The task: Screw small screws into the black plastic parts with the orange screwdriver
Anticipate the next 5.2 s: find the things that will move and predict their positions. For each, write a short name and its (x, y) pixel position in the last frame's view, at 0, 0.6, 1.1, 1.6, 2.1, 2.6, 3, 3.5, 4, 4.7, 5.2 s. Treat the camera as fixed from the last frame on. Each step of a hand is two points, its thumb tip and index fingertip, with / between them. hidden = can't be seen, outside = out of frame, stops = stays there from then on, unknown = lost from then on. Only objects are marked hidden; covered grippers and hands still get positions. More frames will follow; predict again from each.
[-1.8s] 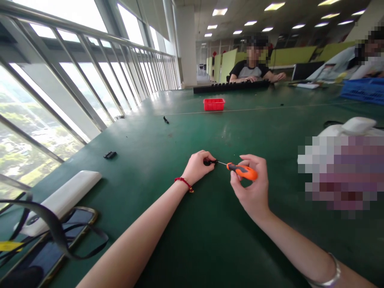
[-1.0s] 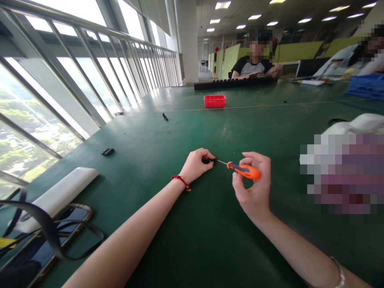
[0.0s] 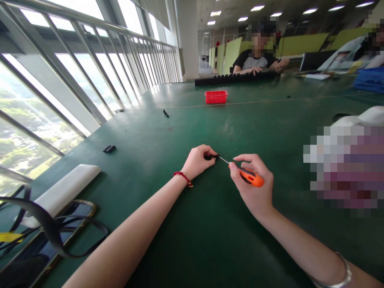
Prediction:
orange and black screwdriver: (245, 174) (247, 163) (247, 173) (247, 173) (247, 168) (245, 175) (245, 175) (245, 173) (242, 171) (241, 174) (243, 174)
right hand: (230, 166)/(236, 160) (233, 166)/(245, 152) (233, 165)/(239, 158) (237, 167)/(241, 161) (235, 171)/(244, 156) (235, 171)/(239, 160) (234, 171)/(236, 162) (233, 169)/(234, 165) (233, 167)/(231, 167) stops

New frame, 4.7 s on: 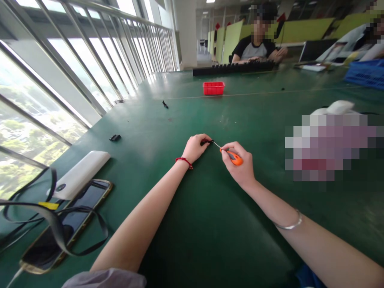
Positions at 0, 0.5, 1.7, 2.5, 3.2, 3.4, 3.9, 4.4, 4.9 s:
right hand: (223, 152)/(223, 153) (224, 154)/(224, 151) (227, 152)/(230, 144) (227, 154)/(232, 142) (223, 151)/(222, 150) (220, 155)/(219, 152) stops

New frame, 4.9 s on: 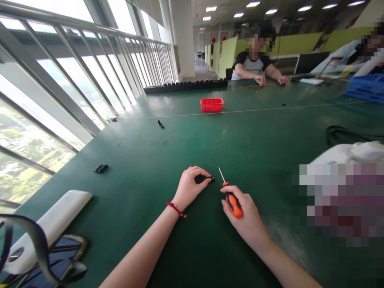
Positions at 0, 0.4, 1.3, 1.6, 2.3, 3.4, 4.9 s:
orange and black screwdriver: (232, 200) (235, 198) (231, 201) (239, 197) stops
black plastic part: (205, 178) (210, 179) (210, 179) (210, 179) (183, 171) (126, 182) (214, 182)
small dark screw: hidden (214, 187) (216, 197) (214, 196) hidden hidden hidden
left hand: (210, 178)/(211, 179) (212, 189)/(213, 188) (214, 201)/(215, 198) (210, 197)/(213, 197) (184, 177)/(185, 176) (125, 184)/(122, 185) (218, 184)/(220, 182)
right hand: (223, 201)/(221, 194) (223, 198)/(221, 189) (220, 202)/(217, 200) (227, 195)/(225, 194) stops

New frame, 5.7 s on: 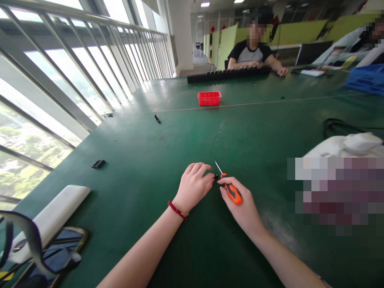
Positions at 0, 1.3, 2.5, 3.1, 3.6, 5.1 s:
orange and black screwdriver: (231, 190) (238, 199) (237, 201) (238, 202) (239, 203) (290, 172)
black plastic part: (215, 177) (202, 172) stops
left hand: (213, 178)/(214, 178) (206, 173)/(207, 172) stops
right hand: (221, 189)/(218, 186) (225, 195)/(226, 192) (225, 196)/(225, 194) (227, 197)/(226, 191) (228, 196)/(231, 185) (267, 169)/(275, 159)

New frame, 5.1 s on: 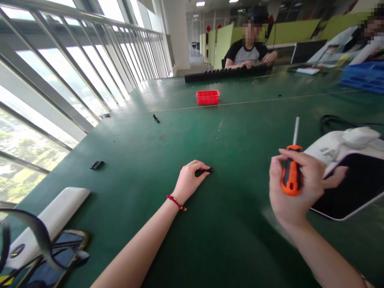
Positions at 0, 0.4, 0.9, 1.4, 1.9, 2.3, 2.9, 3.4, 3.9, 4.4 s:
orange and black screwdriver: (292, 166) (299, 163) (247, 199) (249, 196) (249, 196) (249, 195) (245, 182) (241, 172) (241, 198) (242, 197)
right hand: (269, 165)/(277, 154) (284, 156)/(288, 150) (234, 190)/(237, 183) (236, 189)/(236, 191) (237, 189)/(236, 190) (234, 187)/(236, 185) (234, 182)/(245, 172) (233, 172)/(243, 165) (233, 191)/(239, 178) (229, 190)/(230, 183)

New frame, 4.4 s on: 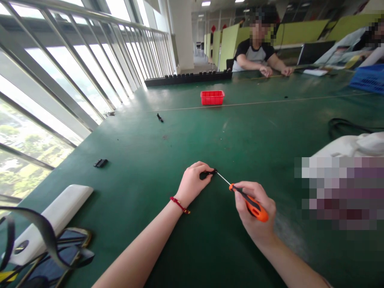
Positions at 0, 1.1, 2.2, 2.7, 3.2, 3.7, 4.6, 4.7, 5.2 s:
orange and black screwdriver: (248, 202) (247, 202) (246, 202) (245, 190) (244, 197) (244, 191) (244, 201) (243, 201) (243, 193)
right hand: (235, 194)/(235, 186) (234, 193)/(236, 187) (234, 194)/(236, 188) (235, 194)/(249, 174) (234, 192)/(238, 179) (236, 192)/(242, 179) (233, 194)/(230, 193) (232, 194)/(229, 193) (233, 194)/(241, 178)

